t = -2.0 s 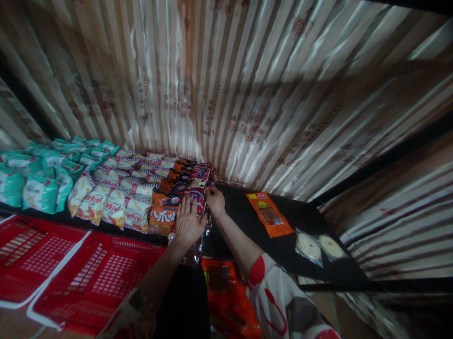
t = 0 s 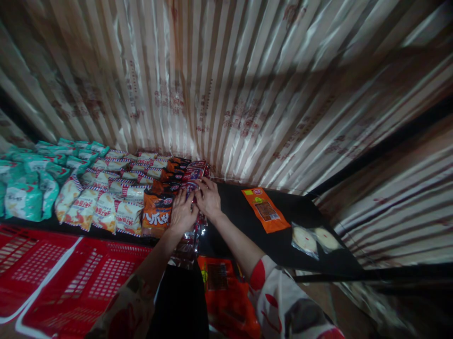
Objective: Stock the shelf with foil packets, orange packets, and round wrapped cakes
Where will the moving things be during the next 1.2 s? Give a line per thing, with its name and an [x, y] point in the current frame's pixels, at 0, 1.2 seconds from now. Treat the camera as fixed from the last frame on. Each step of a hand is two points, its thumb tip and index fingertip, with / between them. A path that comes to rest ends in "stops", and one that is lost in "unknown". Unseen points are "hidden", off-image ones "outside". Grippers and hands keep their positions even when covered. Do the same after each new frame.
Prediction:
left hand: [194, 204]/[193, 192] [208, 216]/[210, 204]
right hand: [198, 190]/[194, 183] [213, 203]/[207, 199]

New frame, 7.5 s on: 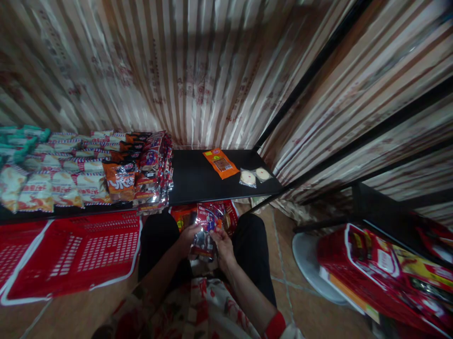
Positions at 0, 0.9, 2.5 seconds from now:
dark red foil packet: [204, 232] [197, 219] [170, 161]
right hand: [212, 231]/[217, 230] [206, 212]/[207, 210] [172, 148]/[178, 146]

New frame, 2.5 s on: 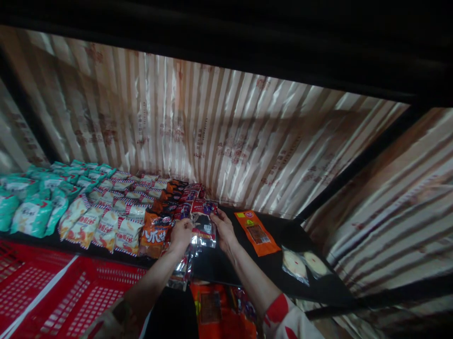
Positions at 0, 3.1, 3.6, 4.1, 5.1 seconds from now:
dark red foil packet: [203, 224] [192, 193] [193, 194] [194, 195] [191, 197]
left hand: [191, 225]/[194, 225] [191, 186]/[195, 187] [191, 186]/[193, 187] [193, 188]/[194, 191] [214, 208]/[217, 203]
right hand: [210, 213]/[214, 209] [197, 185]/[198, 184] [196, 187]/[197, 188] [197, 188]/[198, 190] [211, 203]/[208, 203]

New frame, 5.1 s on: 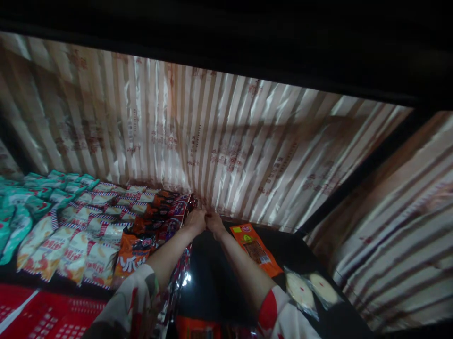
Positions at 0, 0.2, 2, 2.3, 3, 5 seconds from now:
left hand: [205, 224]/[209, 217] [209, 232]/[212, 225] unknown
right hand: [202, 218]/[199, 217] [207, 226]/[202, 226] outside outside outside outside

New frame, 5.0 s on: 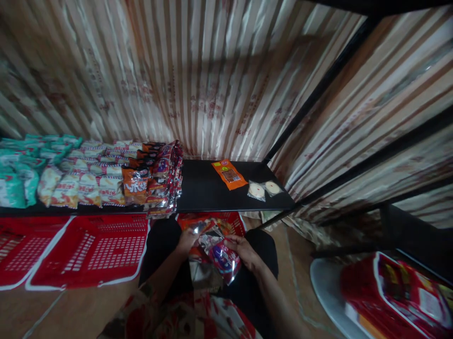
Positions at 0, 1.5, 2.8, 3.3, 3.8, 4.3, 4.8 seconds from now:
dark red foil packet: [219, 251] [214, 232] [214, 230] [210, 226] [206, 205] [201, 196] [198, 198]
right hand: [223, 241]/[223, 241] [220, 223]/[219, 222] [224, 225]/[219, 224] [221, 215]/[231, 197] [205, 205]/[203, 200] unknown

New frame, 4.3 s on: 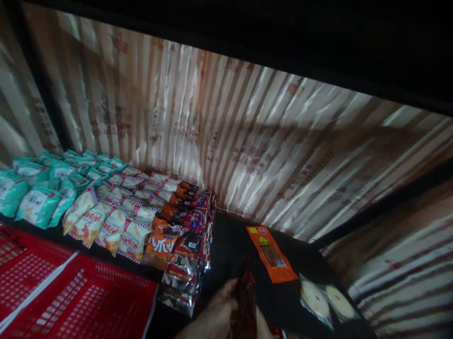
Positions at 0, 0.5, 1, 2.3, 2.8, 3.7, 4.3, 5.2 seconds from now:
dark red foil packet: [245, 301] [239, 303] [225, 303] [183, 257] [182, 256] [186, 245] [189, 246] [191, 247]
left hand: [243, 305]/[244, 280] [241, 285]/[240, 274] [218, 295]/[221, 294] [175, 264]/[174, 255] [176, 271]/[182, 258] [189, 257]/[190, 238] [194, 255]/[196, 239] [195, 253]/[197, 240]

